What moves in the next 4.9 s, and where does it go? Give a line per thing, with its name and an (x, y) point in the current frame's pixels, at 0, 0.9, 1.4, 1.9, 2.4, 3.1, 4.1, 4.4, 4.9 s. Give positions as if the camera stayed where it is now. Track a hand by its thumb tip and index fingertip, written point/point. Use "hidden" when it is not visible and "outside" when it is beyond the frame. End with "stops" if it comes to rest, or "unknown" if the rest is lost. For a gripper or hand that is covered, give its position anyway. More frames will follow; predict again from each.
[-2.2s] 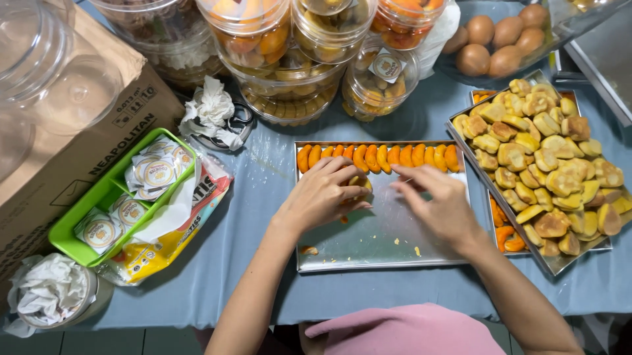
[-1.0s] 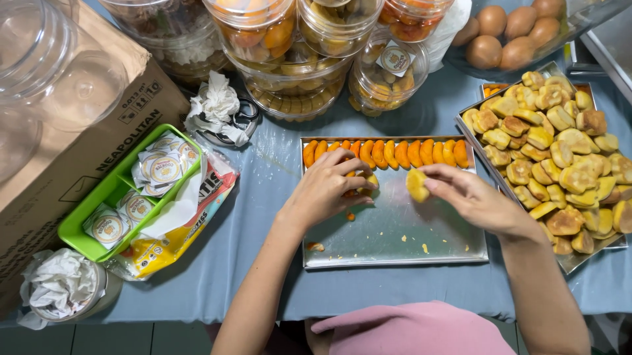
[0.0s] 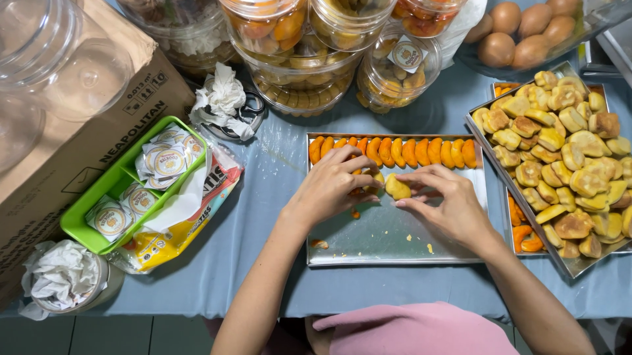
yellow flower-shaped cookie: (397, 186) (394, 179) (397, 179) (393, 179) (392, 178) (397, 172) stops
yellow flower-shaped cookie: hidden hidden hidden hidden hidden hidden (576, 193) (429, 183) (413, 178)
left hand: (376, 200)/(370, 190) (376, 200)/(373, 189) (386, 206)/(390, 187) (375, 200)/(374, 179) (375, 196)/(374, 175) (401, 220)/(403, 186) (397, 210)/(402, 186) (396, 211)/(402, 187) (396, 210)/(398, 189)
right hand: (401, 204)/(399, 178) (396, 196)/(400, 172) (396, 195)/(399, 171) (394, 193)/(399, 170) (393, 193)/(399, 169) (520, 130)/(539, 120) (560, 198)/(581, 186) (433, 195)/(435, 182) (416, 191)/(416, 182)

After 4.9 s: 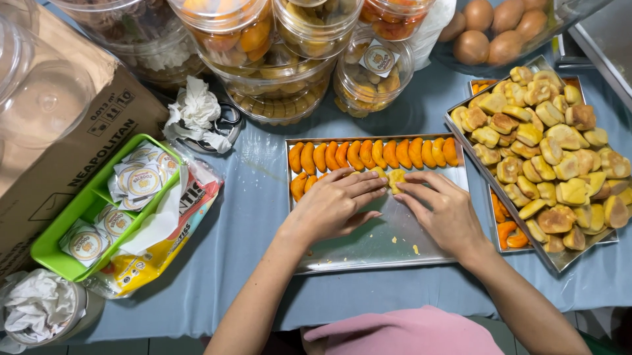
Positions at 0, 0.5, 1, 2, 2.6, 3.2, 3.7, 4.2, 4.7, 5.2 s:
yellow flower-shaped cookie: hidden hidden (570, 143) (419, 183) stops
yellow flower-shaped cookie: hidden hidden hidden (485, 136) (485, 136) (486, 136) (468, 150) (442, 181) (438, 178) (434, 174)
right hand: (400, 193)/(399, 185) (463, 158)/(463, 152) (570, 140)/(573, 130) (421, 197)/(420, 171) (418, 193)/(418, 168) (457, 132)/(481, 108) (464, 152)/(468, 141) (439, 179)/(448, 164) (444, 186)/(442, 172) (481, 143)/(490, 122)

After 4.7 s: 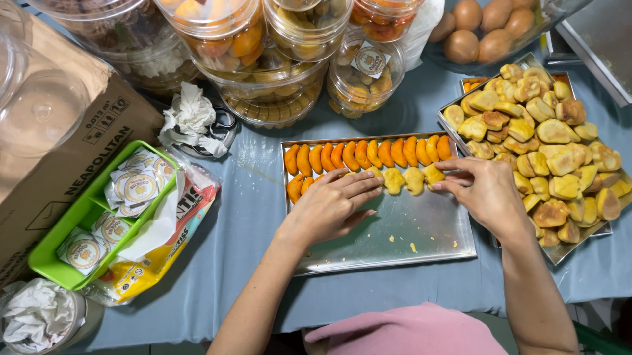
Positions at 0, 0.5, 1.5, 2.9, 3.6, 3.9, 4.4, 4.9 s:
left hand: (374, 212)/(383, 190) (374, 212)/(383, 189) (400, 213)/(397, 192) (429, 223)/(435, 185) (419, 205)/(432, 185) (414, 199)/(433, 186) (411, 197)/(434, 187) (393, 193)/(401, 173)
right hand: (440, 184)/(437, 170) (474, 140)/(482, 119) (453, 170)/(462, 167) (446, 188)/(457, 164) (444, 185)/(455, 165) (444, 185)/(455, 166) (442, 184)/(447, 167) (441, 183)/(439, 171)

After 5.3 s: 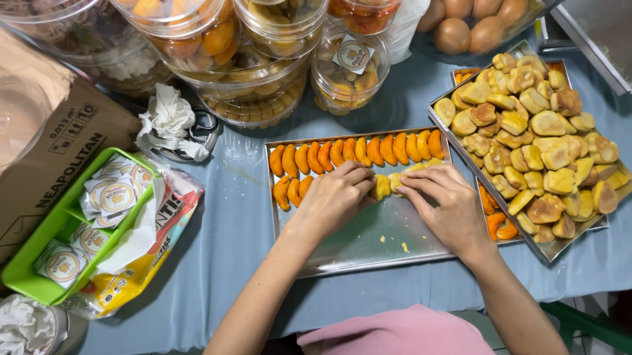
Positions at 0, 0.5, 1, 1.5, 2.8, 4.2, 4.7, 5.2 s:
yellow flower-shaped cookie: (397, 182) (397, 182) (397, 182) (399, 184) (402, 190) (398, 212) stops
yellow flower-shaped cookie: (416, 171) (416, 171) (416, 171) (416, 171) (418, 184) (400, 177) stops
left hand: (370, 203)/(369, 186) (371, 201)/(366, 187) (368, 204)/(371, 169) (361, 196)/(378, 167) (360, 197)/(384, 177) stops
right hand: (399, 188)/(399, 180) (398, 192)/(401, 181) (396, 193)/(400, 180) (397, 197)/(397, 179) (407, 211)/(403, 172) (398, 192)/(402, 169) (434, 175)/(437, 168) (426, 181)/(429, 169)

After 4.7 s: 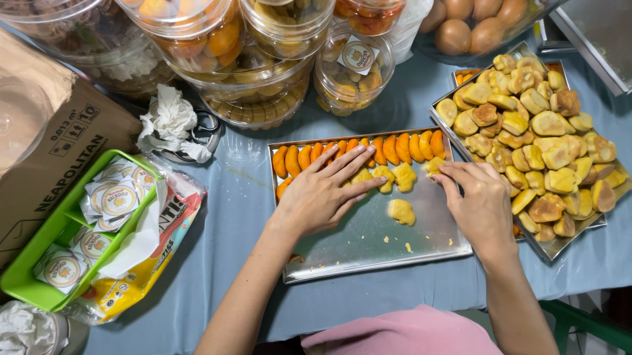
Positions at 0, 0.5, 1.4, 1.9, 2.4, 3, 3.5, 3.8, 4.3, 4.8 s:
pale yellow cookie: hidden (478, 145) (479, 146) (492, 146) (445, 168) (454, 165) (515, 122) hidden hidden hidden
right hand: (436, 175)/(439, 168) (429, 181)/(432, 169) (480, 156)/(471, 134) (483, 162)/(493, 138) (440, 178)/(448, 170) (448, 169)/(460, 163) (509, 133)/(521, 108) (526, 123)/(529, 103) (540, 154)/(543, 142) (531, 190)/(539, 176)

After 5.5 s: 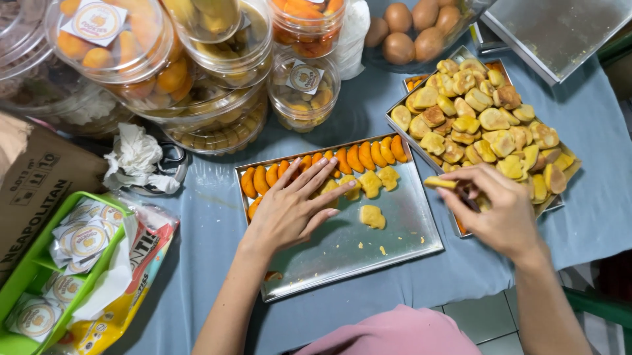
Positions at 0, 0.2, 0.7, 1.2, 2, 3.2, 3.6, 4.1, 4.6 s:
yellow flower-shaped cookie: (372, 217) (372, 217) (372, 217) (372, 217) (372, 217) (372, 217) (373, 219) (302, 240) (289, 237)
rounded yellow cookie: (440, 182) (376, 208) (286, 252) (261, 248) (259, 244) (266, 246) stops
left hand: (337, 212)/(353, 182) (315, 206)/(331, 170) (220, 197)/(258, 179) (223, 197)/(256, 180) (259, 208)/(264, 211) (270, 217)/(272, 206) (269, 216)/(271, 207) (270, 217)/(271, 209) (274, 220)/(273, 207)
right hand: (441, 192)/(445, 178) (382, 214)/(377, 207) (297, 255)/(291, 252) (274, 261)/(272, 261) (270, 262)/(265, 255) (276, 255)/(275, 246) (367, 237)/(363, 212) (306, 253)/(303, 240) (305, 238)/(302, 227)

